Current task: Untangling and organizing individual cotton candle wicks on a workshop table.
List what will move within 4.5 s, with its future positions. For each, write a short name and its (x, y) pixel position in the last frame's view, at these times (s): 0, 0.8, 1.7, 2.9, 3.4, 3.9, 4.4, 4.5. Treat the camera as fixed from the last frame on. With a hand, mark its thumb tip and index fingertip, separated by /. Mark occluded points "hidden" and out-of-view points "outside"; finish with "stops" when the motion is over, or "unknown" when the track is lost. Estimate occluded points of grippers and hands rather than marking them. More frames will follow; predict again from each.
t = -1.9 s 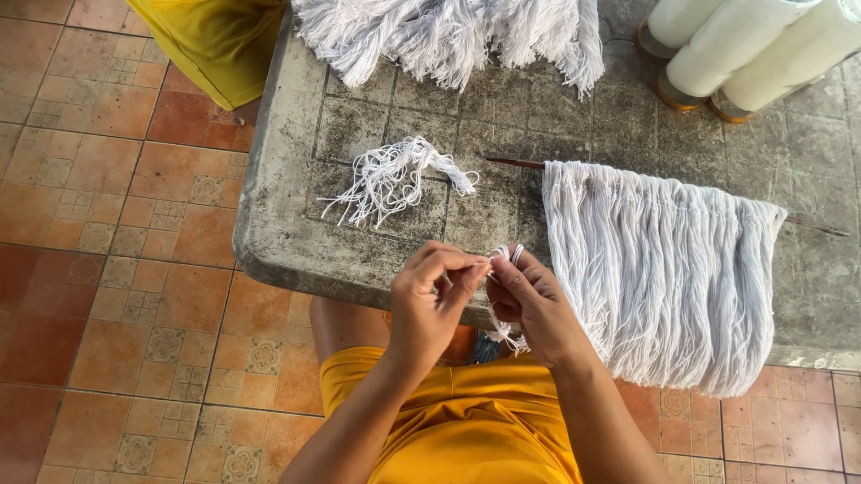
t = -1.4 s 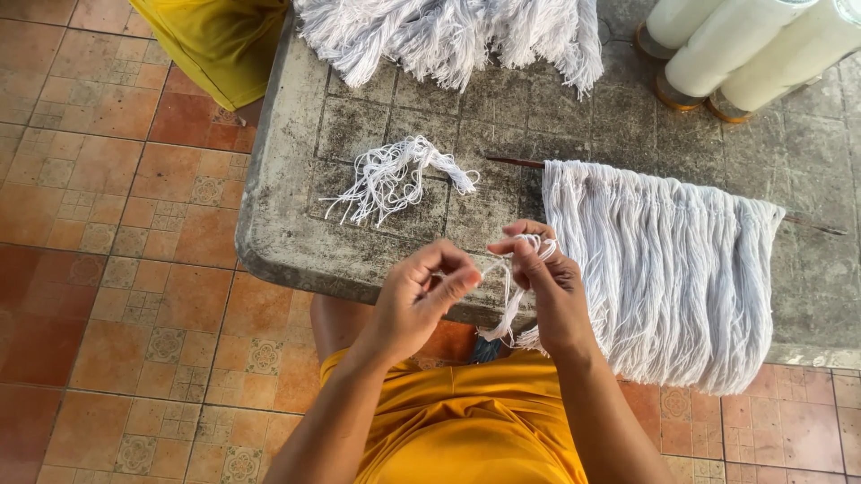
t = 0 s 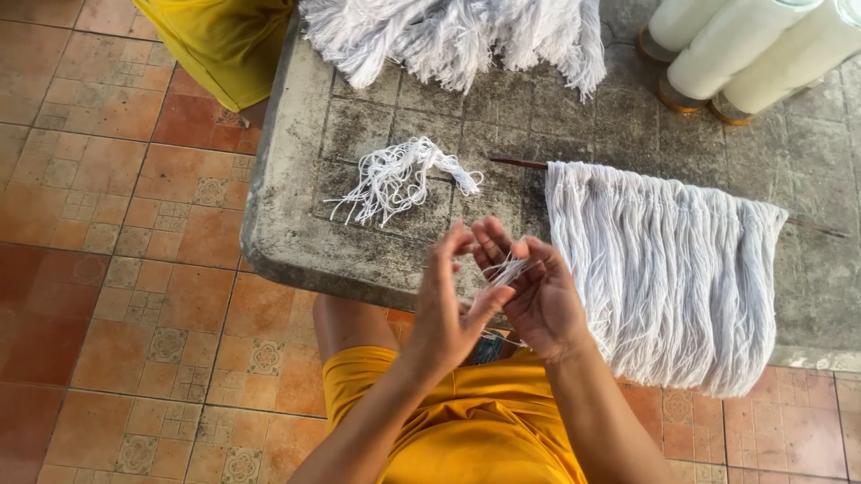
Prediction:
small looped bunch of white wicks: (506, 273) (510, 212) (649, 338) (531, 285) (522, 288) (647, 222) (497, 250) (499, 245)
single white wick strand: hidden hidden (527, 389) (518, 236) (512, 238) (502, 219) (460, 264) (451, 257)
left hand: (513, 291)/(466, 229) (449, 189)/(451, 152) (440, 228)/(449, 211) (413, 240)/(406, 242) (411, 261)/(403, 262) (426, 251)/(438, 252) (448, 266)/(454, 264) (440, 268)/(443, 266)
right hand: (525, 241)/(508, 250) (489, 193)/(494, 192) (596, 360)/(594, 355) (440, 253)/(444, 238) (425, 264)/(427, 251) (573, 198)/(584, 209) (458, 270)/(461, 263) (455, 261)/(458, 260)

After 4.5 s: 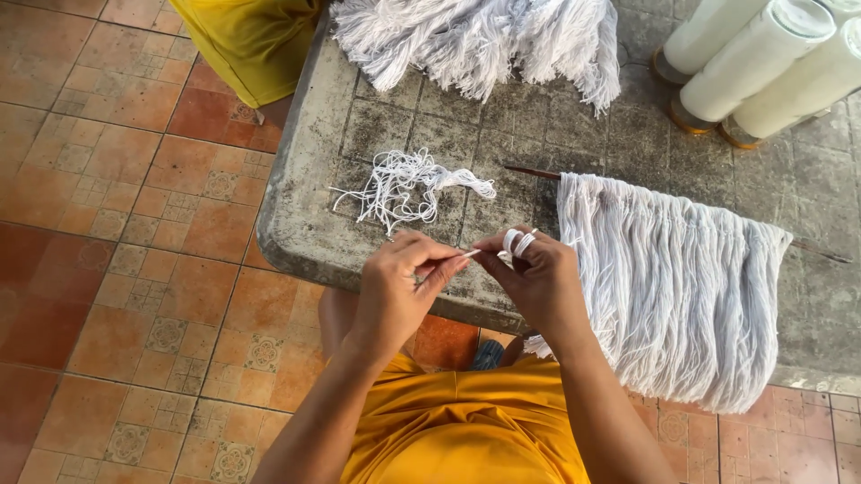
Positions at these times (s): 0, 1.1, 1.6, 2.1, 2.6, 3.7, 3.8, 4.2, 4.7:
small looped bunch of white wicks: (518, 245) (530, 296) (525, 300) (525, 296) (523, 287) (532, 274) (532, 274) (566, 265) (538, 217)
single white wick strand: (471, 254) (456, 258) (508, 262) (498, 265) hidden hidden hidden hidden hidden
left hand: (460, 263)/(462, 262) (509, 293)/(500, 292) (505, 264)/(507, 257) (478, 254)/(484, 264) (493, 267)/(495, 278) (510, 274)/(500, 272) (508, 273)/(493, 265) (490, 268)/(491, 284) (480, 224)/(471, 189)
right hand: (474, 258)/(477, 257) (505, 261)/(510, 261) (513, 265)/(510, 269) (520, 266)/(505, 276) (518, 267)/(505, 270) (588, 243)/(533, 209) (587, 244)/(533, 210) (729, 238)/(695, 229) (508, 202)/(505, 184)

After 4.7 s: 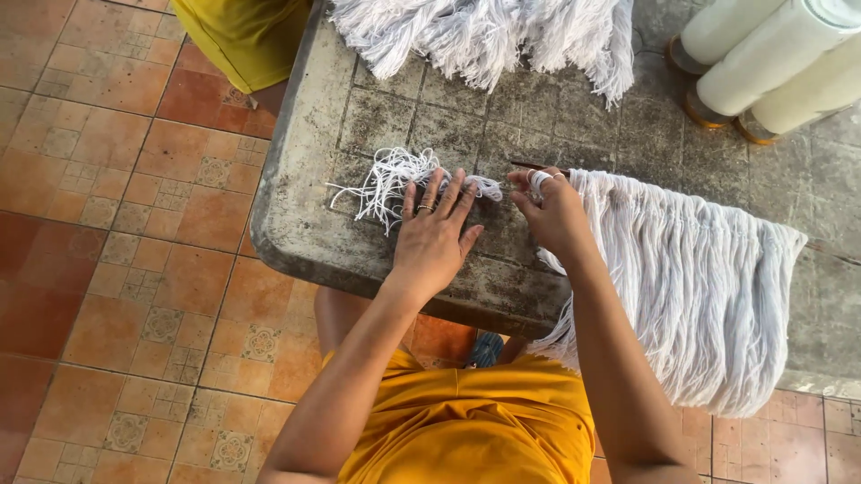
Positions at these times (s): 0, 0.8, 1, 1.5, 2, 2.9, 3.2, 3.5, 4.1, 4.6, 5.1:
small looped bunch of white wicks: (543, 215) (612, 341) (593, 280) (630, 294) (555, 280) (558, 278) (558, 278) (559, 278) (605, 281) (578, 286) (538, 287)
single white wick strand: hidden (535, 374) (554, 271) (521, 269) (470, 267) (448, 264) (451, 270) (453, 271) (510, 263) (488, 253) (494, 279)
left hand: (483, 224)/(474, 186) (481, 210)/(482, 178) (533, 260)/(565, 236) (400, 240)/(398, 229) (448, 270)/(440, 261) (414, 264)/(406, 266) (422, 294)/(414, 291) (436, 301)/(421, 296) (469, 295)/(484, 303) (435, 252)/(441, 252) (478, 298)/(483, 300)
right hand: (512, 199)/(509, 180) (636, 369)/(649, 361) (580, 248)/(584, 247) (656, 224)/(667, 220) (467, 270)/(465, 258) (466, 262)/(470, 264) (466, 261)/(471, 264) (466, 265)/(469, 261) (548, 240)/(562, 246) (533, 261)/(547, 233) (478, 264)/(474, 259)

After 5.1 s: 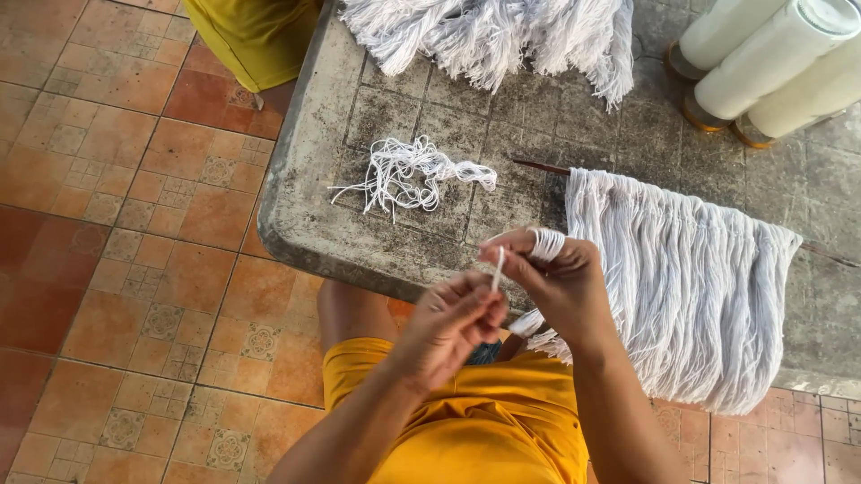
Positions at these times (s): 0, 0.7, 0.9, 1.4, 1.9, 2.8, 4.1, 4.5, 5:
small looped bunch of white wicks: (541, 276) (554, 297) (559, 296) (547, 301) (549, 301) (551, 305) (530, 297) (541, 294) (539, 277)
single white wick strand: (498, 269) (475, 269) (485, 255) (529, 263) (532, 265) (529, 268) (512, 267) hidden hidden
left hand: (482, 288)/(487, 290) (518, 275)/(520, 263) (539, 308)/(527, 306) (521, 259)/(514, 260) (529, 268)/(533, 255) (529, 272)/(529, 267) (499, 257)/(488, 257) (505, 269)/(506, 260) (530, 257)/(534, 245)
right hand: (483, 253)/(479, 248) (522, 269)/(525, 265) (533, 251)/(534, 250) (533, 275)/(531, 278) (539, 270)/(533, 276) (540, 285)/(532, 292) (534, 276)/(520, 279) (539, 270)/(519, 279) (531, 282)/(528, 288)

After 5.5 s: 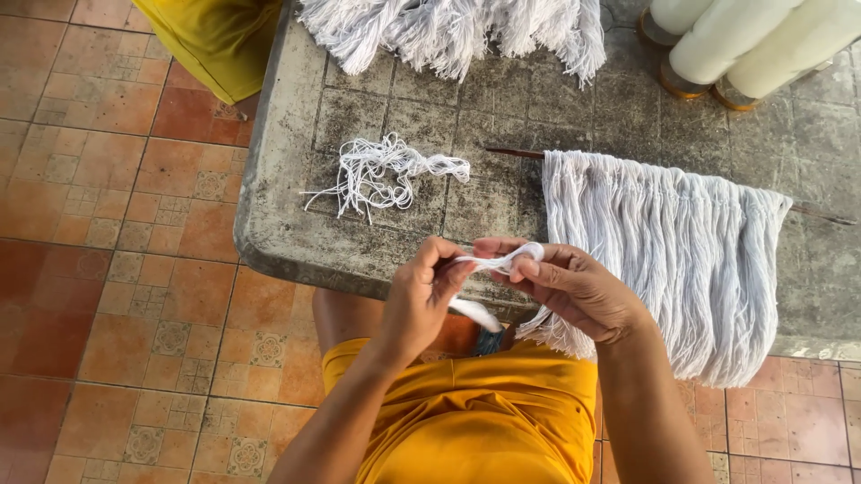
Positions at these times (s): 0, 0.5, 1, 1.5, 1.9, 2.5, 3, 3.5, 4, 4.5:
small looped bunch of white wicks: (487, 265) (444, 247) (452, 238) (449, 206) (457, 199) (464, 199) (481, 199) (478, 201) (474, 246) hidden
left hand: (467, 269)/(465, 272) (490, 242)/(487, 224) (502, 218)/(490, 215) (458, 163)/(463, 161) (458, 168)/(475, 156) (484, 160)/(472, 152) (472, 165)/(476, 150) (480, 166)/(468, 147) (532, 204)/(535, 190) (546, 354)/(536, 361)
right hand: (526, 259)/(521, 275) (505, 216)/(496, 223) (507, 211)/(487, 203) (592, 176)/(583, 153) (589, 177)/(581, 155) (589, 178)/(581, 156) (589, 178)/(581, 157) (587, 180)/(579, 157) (574, 177)/(563, 157) (578, 172)/(564, 148)

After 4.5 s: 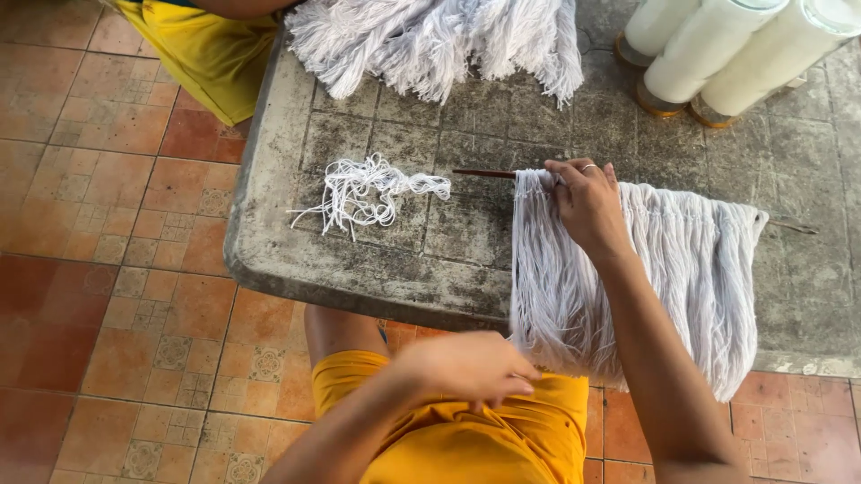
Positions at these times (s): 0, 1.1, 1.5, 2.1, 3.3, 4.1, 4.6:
loose tangled pile of white wicks: (367, 190) (386, 222) stops
single white wick strand: hidden hidden hidden (106, 204) hidden (304, 170) (304, 170)
left hand: (525, 365)/(517, 372) (310, 206)/(311, 205) (406, 221)/(397, 221) (157, 205)/(162, 211) (386, 233)/(396, 223) (461, 241)/(467, 234) (452, 228)/(450, 229)
right hand: (560, 188)/(546, 164) (471, 223)/(483, 195) (403, 269)/(428, 218) (403, 275)/(431, 213) (504, 226)/(488, 247) (480, 228)/(493, 230) (488, 222)/(496, 225)

